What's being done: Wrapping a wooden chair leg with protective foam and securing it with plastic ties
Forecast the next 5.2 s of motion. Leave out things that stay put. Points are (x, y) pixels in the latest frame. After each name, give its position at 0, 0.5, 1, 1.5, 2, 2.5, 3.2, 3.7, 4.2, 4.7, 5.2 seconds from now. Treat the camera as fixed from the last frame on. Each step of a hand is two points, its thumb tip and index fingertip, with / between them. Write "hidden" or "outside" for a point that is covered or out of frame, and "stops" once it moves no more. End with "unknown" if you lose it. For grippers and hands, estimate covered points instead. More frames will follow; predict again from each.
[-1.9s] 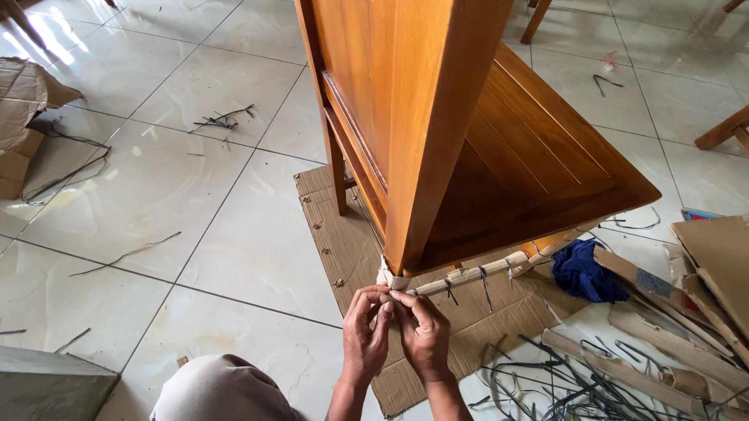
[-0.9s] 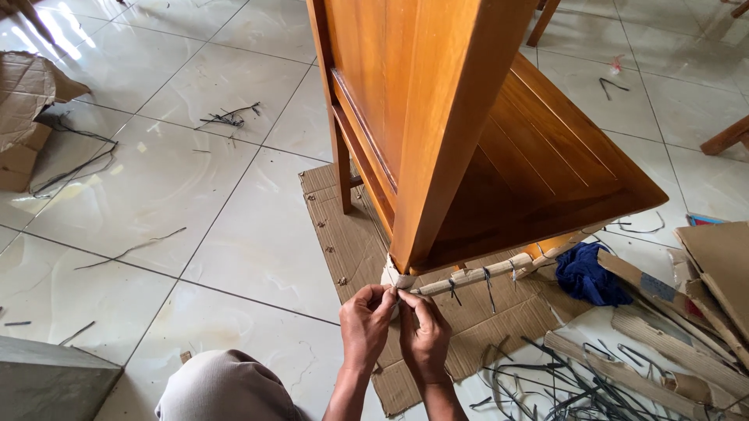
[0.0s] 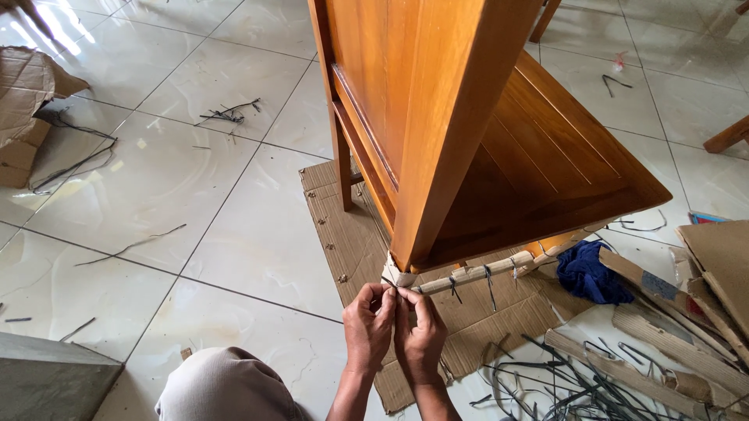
right hand: (397, 302)/(400, 291) (397, 305)/(399, 294) (400, 304)/(411, 298) (398, 301)/(402, 292) (397, 302)/(402, 292) (398, 303)/(396, 294) (398, 302)/(395, 295) (400, 303)/(398, 294) (414, 305)/(416, 298) (403, 320)/(398, 317) (400, 321)/(395, 319)

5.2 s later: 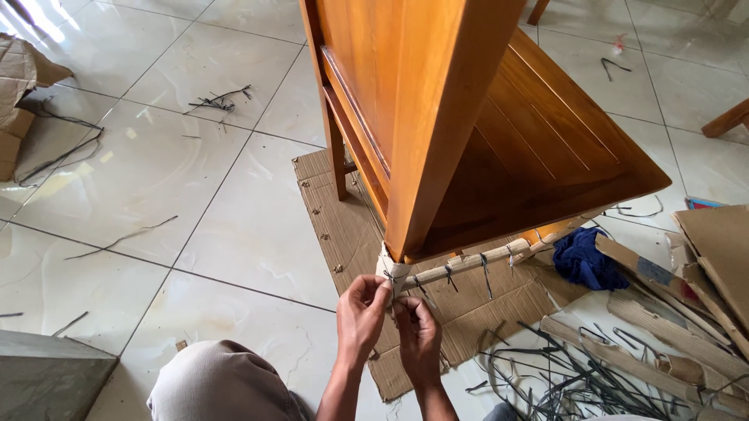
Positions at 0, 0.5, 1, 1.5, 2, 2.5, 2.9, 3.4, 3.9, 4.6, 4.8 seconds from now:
black plastic tie: hidden hidden hidden hidden (454, 367) (417, 339) (413, 349) (415, 340) (407, 283) (395, 289) (395, 289)
left hand: (388, 288)/(388, 288) (390, 284)/(393, 289) (387, 294)/(390, 291) (413, 348)/(410, 352) (419, 381)/(417, 378) (414, 341)/(416, 342) (397, 329)/(401, 334) (409, 333)/(410, 335) (379, 298)/(371, 260) (385, 293)/(377, 262) (388, 292)/(378, 258)
right hand: (396, 310)/(391, 308) (393, 311)/(390, 310) (386, 314)/(380, 311) (437, 359)/(441, 353) (456, 375)/(461, 364) (416, 363)/(416, 354) (420, 365)/(421, 363) (418, 347)/(410, 352) (409, 295)/(410, 284) (406, 284)/(402, 284) (406, 283)/(403, 283)

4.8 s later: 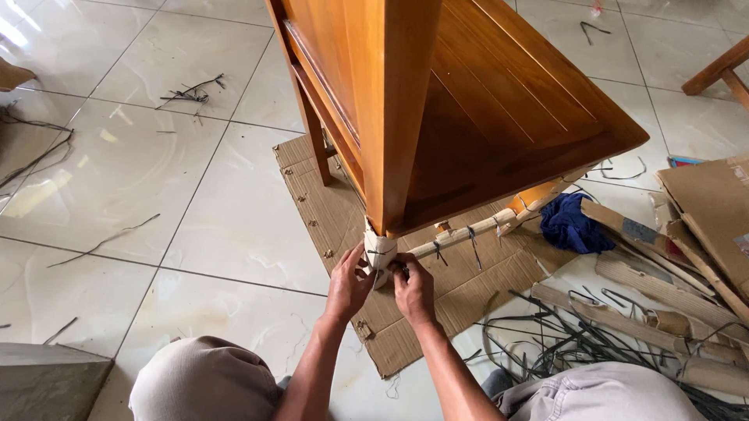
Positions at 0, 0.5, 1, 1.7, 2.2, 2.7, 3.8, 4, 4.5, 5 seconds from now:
black plastic tie: (384, 270) (392, 257) (392, 254) (378, 273) (378, 286) (379, 288) (402, 266) (402, 267) (380, 286) (374, 290)
left hand: (377, 274)/(365, 241) (372, 267)/(373, 238) (365, 231)/(370, 235) (348, 262)/(351, 265) (369, 284)/(370, 281) (373, 283)/(377, 282) (379, 278)/(379, 278) (378, 276)/(379, 279) (379, 277)/(380, 279) (370, 287)/(375, 285)
right hand: (394, 264)/(391, 264) (406, 251)/(406, 244) (389, 251)/(386, 256) (393, 272)/(394, 272) (383, 287)/(383, 285) (378, 298)/(380, 298) (426, 284)/(419, 277) (426, 285)/(419, 280) (391, 306)/(384, 298) (374, 303)/(371, 305)

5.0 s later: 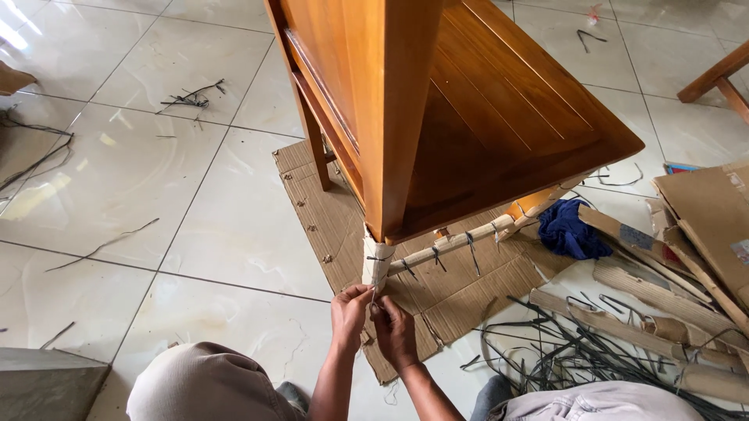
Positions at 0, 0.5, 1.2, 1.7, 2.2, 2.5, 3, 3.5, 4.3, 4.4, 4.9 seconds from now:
black plastic tie: (374, 295) (376, 287) (376, 283) (373, 284) (376, 280) stops
left hand: (370, 292)/(375, 290) (370, 294)/(371, 291) (369, 293)/(366, 285) (367, 291)/(365, 292) (372, 280)/(373, 283) (368, 280)/(374, 284) (368, 284)/(372, 284) (367, 288)/(361, 276) (360, 266)/(359, 270) (359, 265)/(358, 268) (354, 268)/(355, 269)
right hand: (375, 308)/(371, 310) (375, 281)/(376, 287) (380, 285)/(379, 286) (379, 291)/(375, 281) (381, 289)/(379, 283) (379, 288)/(379, 287) (381, 289)/(383, 284) (380, 293)/(376, 286) (386, 287)/(382, 285) stops

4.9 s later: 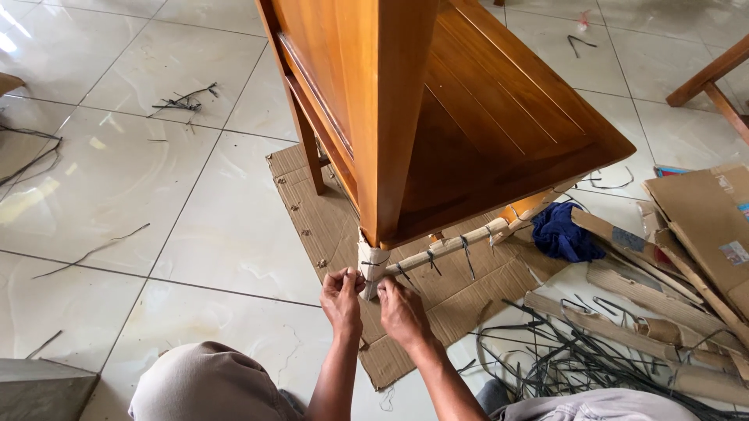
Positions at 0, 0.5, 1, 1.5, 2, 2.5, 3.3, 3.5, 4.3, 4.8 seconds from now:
left hand: (350, 272)/(350, 273) (359, 287)/(360, 292) (347, 282)/(349, 284) (361, 288)/(362, 291) (350, 286)/(360, 279) (341, 284)/(367, 284) (366, 283)/(369, 288) (365, 284)/(369, 288) (365, 285)/(367, 291) (365, 289)/(368, 281)

